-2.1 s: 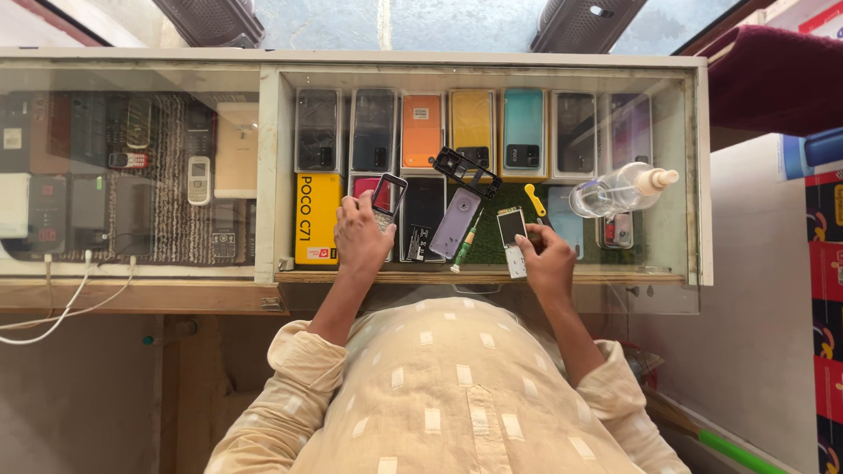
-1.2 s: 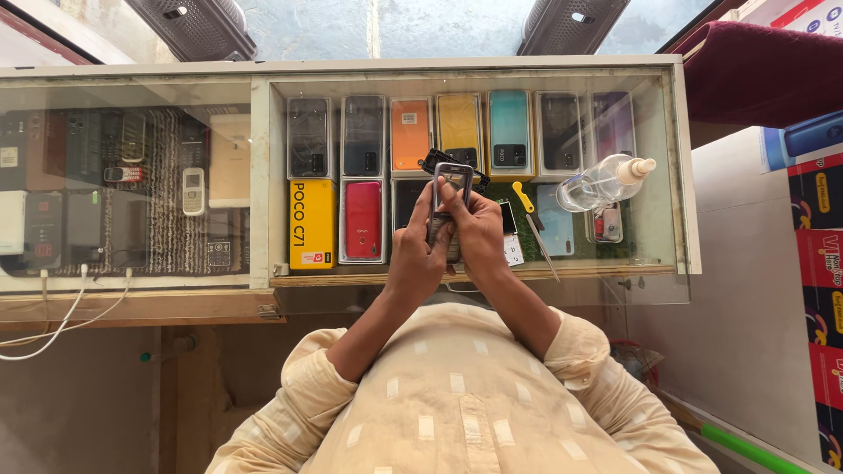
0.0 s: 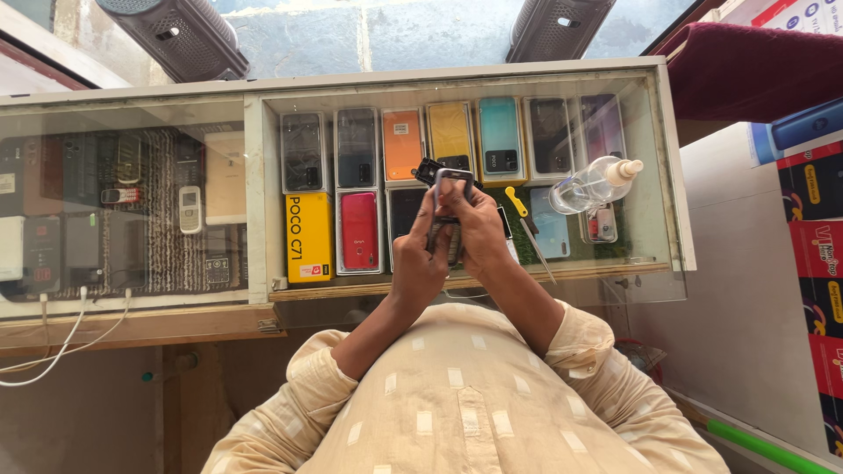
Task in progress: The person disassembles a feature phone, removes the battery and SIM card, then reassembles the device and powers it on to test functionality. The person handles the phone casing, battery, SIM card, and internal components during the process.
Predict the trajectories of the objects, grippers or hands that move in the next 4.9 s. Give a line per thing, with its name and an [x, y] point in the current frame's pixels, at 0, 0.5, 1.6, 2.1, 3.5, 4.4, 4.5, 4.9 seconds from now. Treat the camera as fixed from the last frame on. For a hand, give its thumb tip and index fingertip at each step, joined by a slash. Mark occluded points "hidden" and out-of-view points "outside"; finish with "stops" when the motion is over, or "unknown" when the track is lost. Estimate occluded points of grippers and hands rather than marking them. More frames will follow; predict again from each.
phone front casing with keypad: [450, 211] [441, 205] [440, 210] [451, 212] [414, 238] [406, 235] [414, 232] [420, 229]
phone circuit board with screen: [506, 237] [506, 237] [506, 237] [506, 237] [506, 237] [492, 223] [471, 238] [468, 244]
left hand: [446, 228]/[429, 185] [437, 225]/[420, 183] [437, 224]/[419, 189] [448, 231]/[433, 195] [422, 250]/[387, 179] [412, 214]/[424, 192] [426, 227]/[440, 193] [437, 237]/[451, 198]
right hand: [449, 186]/[444, 198] [431, 191]/[432, 202] [437, 190]/[432, 199] [446, 188]/[442, 204] [566, 454]/[573, 428] [481, 234]/[498, 206] [466, 254]/[479, 216] [459, 262]/[474, 223]

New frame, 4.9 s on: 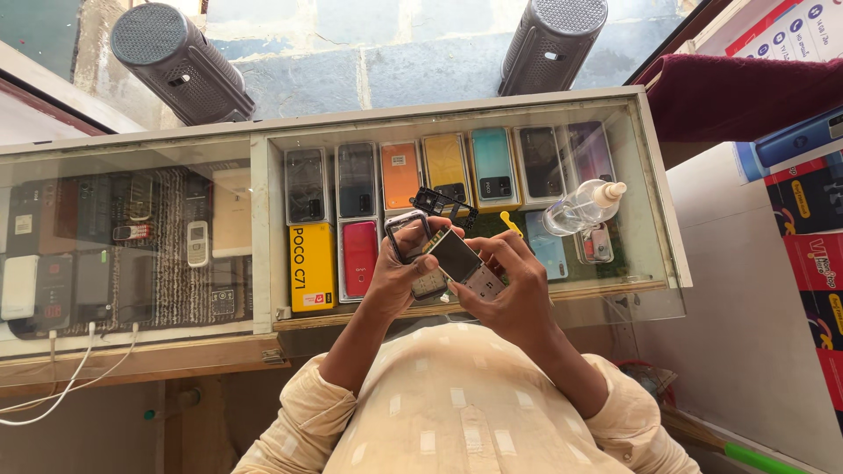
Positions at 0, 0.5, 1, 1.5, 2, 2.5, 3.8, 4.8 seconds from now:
phone front casing with keypad: [418, 254] [420, 253] [416, 248] [432, 242] [438, 242] [436, 243] stops
phone circuit board with screen: [465, 267] [463, 288] [478, 261] [437, 241] [440, 240] [437, 240] [433, 254] [437, 249]
left hand: [434, 261]/[447, 223] [417, 267]/[446, 236] [362, 217]/[431, 190] [383, 219]/[435, 201] [393, 220]/[436, 193] [433, 236]/[438, 193] [439, 237]/[443, 214] [422, 226]/[434, 214]
right hand: [458, 285]/[470, 247] [487, 255]/[447, 272] [491, 255]/[478, 244] [434, 264]/[442, 228] [435, 266]/[445, 229] [438, 264]/[445, 234] [467, 262]/[463, 259] [460, 249]/[458, 245]

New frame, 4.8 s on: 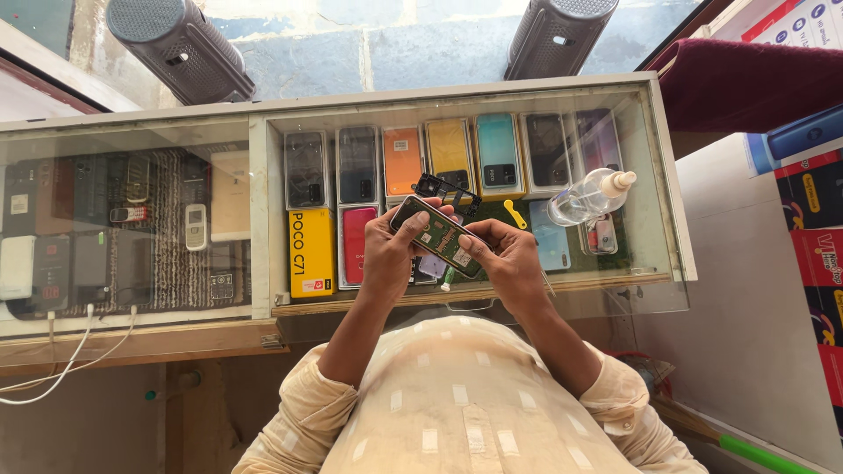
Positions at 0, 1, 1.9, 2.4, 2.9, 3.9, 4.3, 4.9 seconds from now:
phone front casing with keypad: [439, 237] [438, 227] [439, 230] [441, 237] [426, 229] [382, 229] [424, 219] [447, 216]
phone circuit board with screen: [439, 237] [438, 227] [439, 230] [441, 238] [425, 230] [382, 229] [424, 219] hidden
black phone rear housing: [448, 192] [448, 192] [448, 192] [448, 192] [448, 192] [463, 195] [461, 210] [441, 220]
left hand: [424, 213]/[437, 202] [429, 219]/[425, 193] [430, 223]/[426, 196] [437, 234]/[433, 218] [429, 220]/[426, 204] [328, 205]/[384, 187] [379, 188]/[424, 171] [410, 191]/[454, 176]
right hand: [462, 238]/[461, 233] [485, 224]/[468, 221] [464, 239]/[463, 227] [463, 245]/[465, 236] [443, 234]/[443, 230] [458, 174]/[457, 149] [479, 189]/[452, 198] [438, 230]/[454, 185]

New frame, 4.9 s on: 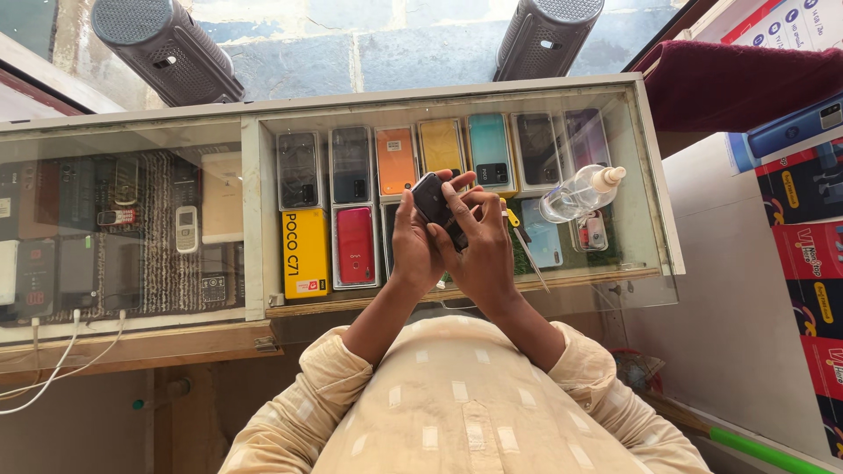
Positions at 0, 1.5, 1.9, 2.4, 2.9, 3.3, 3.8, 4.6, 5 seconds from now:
phone front casing with keypad: [441, 213] [421, 230] [426, 229] [439, 251] [417, 249] [413, 246] [432, 239] [381, 229] [378, 222]
black phone rear housing: [440, 211] [422, 230] [426, 229] [439, 251] [417, 249] [413, 246] [434, 239] [381, 228] [378, 221]
left hand: [404, 189]/[448, 174] [402, 186]/[412, 178] [407, 188]/[420, 177] [433, 219]/[457, 206] [394, 210]/[414, 195] [400, 205]/[406, 190] [430, 214]/[448, 206] [347, 197]/[395, 192] [343, 188]/[393, 182]
right hand: [433, 228]/[448, 183] [446, 257]/[439, 251] [434, 265]/[435, 258] [431, 259]/[430, 251] [421, 265]/[420, 268] [434, 243]/[420, 265] [453, 238]/[438, 256] [459, 241]/[478, 241] [445, 256]/[462, 237]

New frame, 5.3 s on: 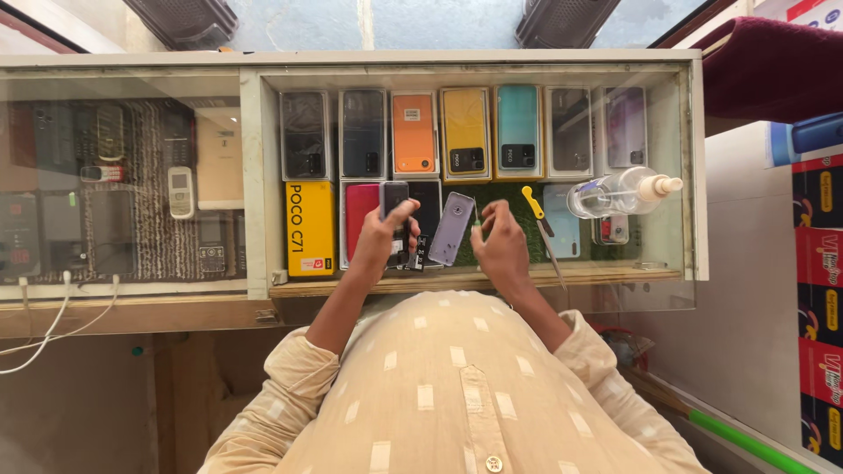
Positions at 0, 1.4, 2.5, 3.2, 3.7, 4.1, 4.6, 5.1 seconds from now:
phone front casing with keypad: [395, 221] [423, 196] [439, 197] [419, 184] [426, 177] [441, 189] stops
black phone rear housing: [395, 221] [423, 196] [439, 197] [419, 184] [426, 177] hidden hidden hidden
black phone battery: [418, 254] [476, 175] [445, 199] [421, 196] hidden hidden hidden hidden
small green screwdriver: [479, 234] [506, 252] [506, 252] hidden hidden hidden hidden hidden
left hand: [414, 192]/[423, 199] [388, 156]/[455, 170] [410, 157]/[459, 174] [386, 151]/[443, 157] [429, 160]/[432, 153] [440, 187]/[439, 176] [433, 192]/[435, 181] [438, 190]/[442, 173]
right hand: [472, 225]/[486, 211] [492, 163]/[473, 154] [437, 215]/[439, 180] [410, 228]/[416, 177] [434, 200]/[433, 181] [454, 198]/[440, 195] [448, 198]/[436, 195] [446, 195]/[435, 195]

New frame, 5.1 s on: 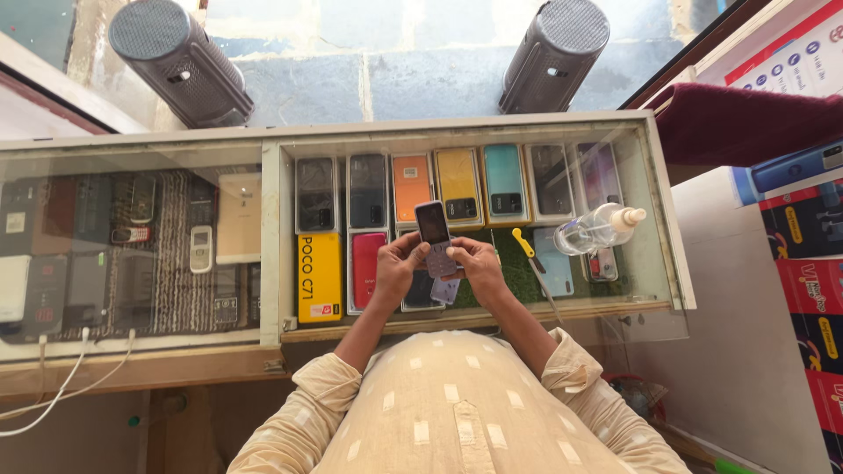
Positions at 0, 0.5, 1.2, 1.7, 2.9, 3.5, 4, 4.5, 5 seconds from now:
right hand: [443, 239]/[433, 241] [448, 239]/[439, 239] [448, 237]/[440, 237] [448, 235]/[441, 236] [447, 236]/[440, 236] [443, 237]/[439, 223] [441, 236]/[439, 221] [442, 239]/[439, 228] [443, 238]/[439, 228]

